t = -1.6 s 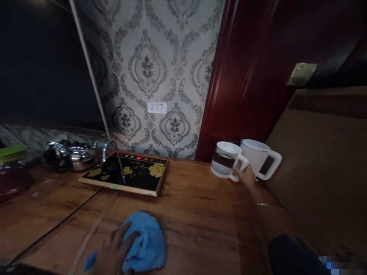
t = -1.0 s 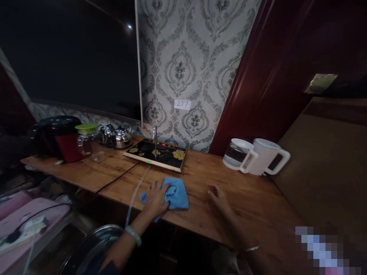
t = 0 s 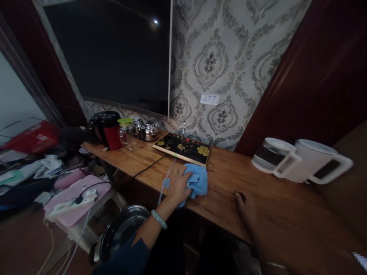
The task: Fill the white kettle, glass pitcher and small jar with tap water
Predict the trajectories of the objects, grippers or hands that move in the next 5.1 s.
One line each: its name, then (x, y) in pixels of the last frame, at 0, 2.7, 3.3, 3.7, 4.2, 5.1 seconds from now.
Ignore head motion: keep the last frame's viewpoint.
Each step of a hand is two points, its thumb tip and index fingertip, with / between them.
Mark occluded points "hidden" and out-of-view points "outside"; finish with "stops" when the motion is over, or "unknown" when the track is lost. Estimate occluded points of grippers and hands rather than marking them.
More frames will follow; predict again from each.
blue cloth: (194, 180) (235, 182) (251, 188) stops
clear glass pitcher: (128, 134) (163, 166) (190, 177) (188, 175) stops
green pitcher lid: (125, 121) (163, 142) (194, 153) (188, 153) (190, 154) (222, 186)
left hand: (189, 190)/(194, 177) (155, 157)/(147, 168) (187, 167)/(180, 175) stops
right hand: (236, 192)/(233, 193) (239, 190)/(238, 178) (205, 165)/(205, 152) (177, 155)/(182, 147) (181, 159)/(183, 147) (228, 178)/(226, 179)

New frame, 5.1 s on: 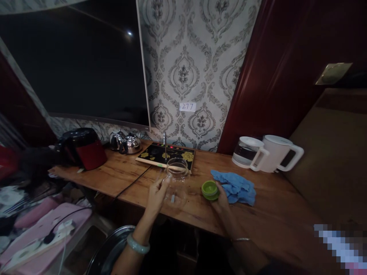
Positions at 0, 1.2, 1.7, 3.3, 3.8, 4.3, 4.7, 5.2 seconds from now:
clear glass pitcher: (177, 184) (172, 175) (166, 171) stops
left hand: (171, 178)/(165, 190) (178, 181)/(180, 179) (177, 182)/(176, 177) (161, 148)/(161, 147) unknown
right hand: (214, 181)/(212, 183) (176, 195)/(182, 178) (174, 182)/(177, 169) unknown

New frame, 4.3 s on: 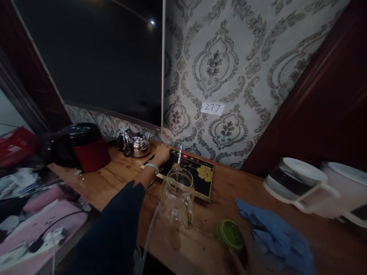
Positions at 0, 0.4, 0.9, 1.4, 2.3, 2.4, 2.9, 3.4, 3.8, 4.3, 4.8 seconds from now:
green pitcher lid: (231, 235) (231, 236) (231, 234) (231, 234) (227, 230) (227, 232) (220, 265) outside outside outside outside
left hand: (169, 152)/(172, 149) (153, 175)/(158, 169) (173, 222)/(160, 203) (175, 225)/(163, 203) (175, 224)/(162, 201) (175, 225)/(162, 202) outside/(195, 271) outside outside outside/(192, 268) outside/(187, 252)
right hand: (229, 247)/(235, 222) (230, 243)/(235, 223) (230, 241)/(234, 221) (230, 242)/(235, 221) (224, 236)/(231, 216) (224, 237)/(230, 217) outside/(226, 245) outside/(216, 266) outside/(206, 257) outside/(203, 256) outside/(195, 264)

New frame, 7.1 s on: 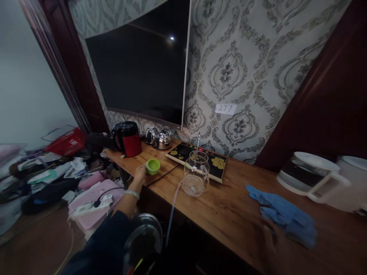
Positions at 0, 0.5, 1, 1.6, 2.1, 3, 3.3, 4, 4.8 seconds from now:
blue cloth: (284, 214) (277, 208) (272, 207) (244, 208) (239, 217) (242, 216) (241, 216) (248, 217) (241, 217)
right hand: (263, 224)/(260, 221) (269, 216)/(274, 206) (276, 213)/(276, 215) (253, 219)/(254, 208) (233, 212)/(236, 199) (242, 213)/(237, 208) (240, 212)/(237, 210) (230, 206)/(224, 207) (236, 209)/(232, 200)

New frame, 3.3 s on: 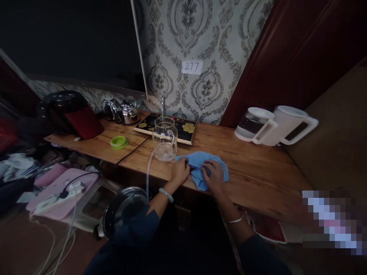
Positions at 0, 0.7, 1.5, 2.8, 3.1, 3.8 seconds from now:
left hand: (187, 165)/(189, 162) (188, 163)/(188, 163) (186, 169)/(189, 166) (147, 144)/(149, 139) (151, 144)/(158, 141) (161, 154)/(152, 147)
right hand: (204, 166)/(202, 164) (196, 163)/(192, 165) (201, 164)/(198, 158) (170, 159)/(173, 146) (168, 157)/(173, 145) (172, 159)/(172, 150)

